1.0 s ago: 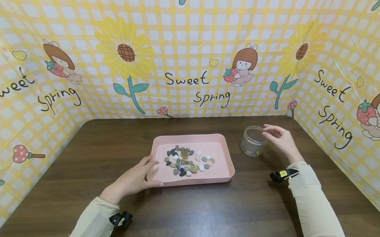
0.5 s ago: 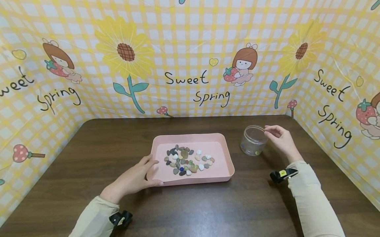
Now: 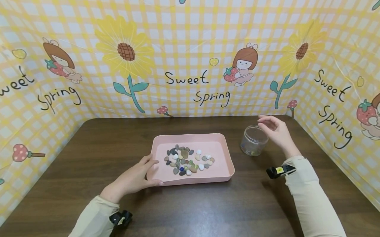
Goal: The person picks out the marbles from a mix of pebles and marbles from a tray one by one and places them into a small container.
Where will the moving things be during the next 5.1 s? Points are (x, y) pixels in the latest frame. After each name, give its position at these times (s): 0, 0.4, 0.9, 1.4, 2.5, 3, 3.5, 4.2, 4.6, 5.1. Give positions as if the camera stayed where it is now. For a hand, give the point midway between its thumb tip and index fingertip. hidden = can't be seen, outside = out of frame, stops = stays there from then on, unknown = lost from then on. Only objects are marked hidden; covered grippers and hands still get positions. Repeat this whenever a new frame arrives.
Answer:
yellow-green glass marble: (194, 165) (194, 165) (194, 165) (194, 165) (194, 165) (194, 165) (195, 165) (194, 161) (194, 158) (199, 149)
right hand: (250, 123) (228, 125) (204, 133) (192, 144) (190, 162) (190, 165) (190, 165) (189, 160) (190, 155) (194, 149)

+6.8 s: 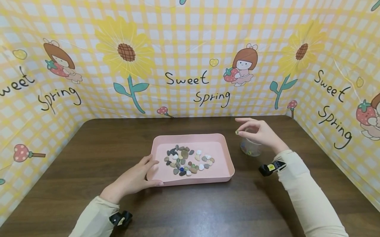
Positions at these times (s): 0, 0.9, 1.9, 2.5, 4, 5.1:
yellow-green glass marble: (237, 132) (250, 129) hidden hidden hidden hidden
right hand: (231, 132) (245, 130) (243, 133) (235, 127) (191, 145) (190, 165)

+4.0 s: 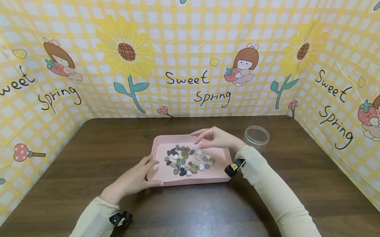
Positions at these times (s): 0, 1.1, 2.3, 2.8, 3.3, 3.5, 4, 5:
green glass marble: (191, 163) (191, 163) (194, 162) (195, 158) (200, 151) (202, 148) (208, 144) (230, 137)
right hand: (191, 145) (190, 165) (191, 162) (190, 157) (195, 151) (196, 149) (203, 143) (223, 137)

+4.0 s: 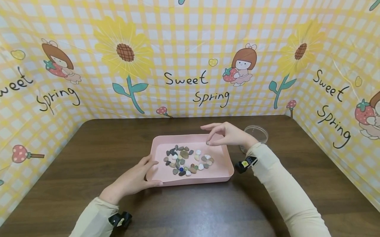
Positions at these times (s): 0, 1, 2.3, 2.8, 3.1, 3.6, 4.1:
green glass marble: (207, 144) (228, 136) (254, 129) hidden hidden hidden hidden
right hand: (202, 143) (222, 136) (247, 127) (253, 127) (254, 128) (252, 123) (225, 124)

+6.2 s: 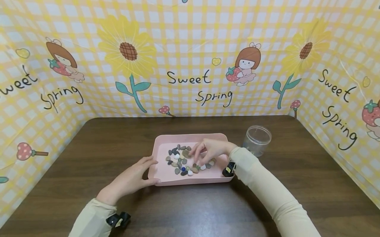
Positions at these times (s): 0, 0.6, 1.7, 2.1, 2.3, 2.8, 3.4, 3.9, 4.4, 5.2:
green glass marble: (199, 167) (199, 167) (198, 166) (196, 161) (195, 158) (200, 151) (208, 147) (220, 142) (234, 135) (250, 130)
right hand: (191, 163) (192, 166) (191, 166) (190, 161) (190, 156) (194, 150) (202, 146) (214, 142) (228, 135) (245, 130)

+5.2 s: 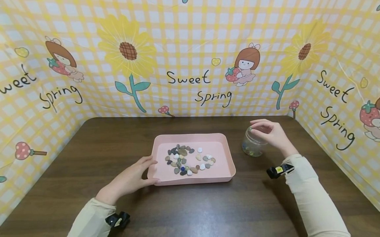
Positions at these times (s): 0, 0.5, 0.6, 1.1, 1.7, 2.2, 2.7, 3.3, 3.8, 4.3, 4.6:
right hand: (244, 130) (248, 131) (247, 131) (245, 132) (227, 132) (207, 139) (194, 144) (188, 154) (189, 164) (190, 167) (190, 167)

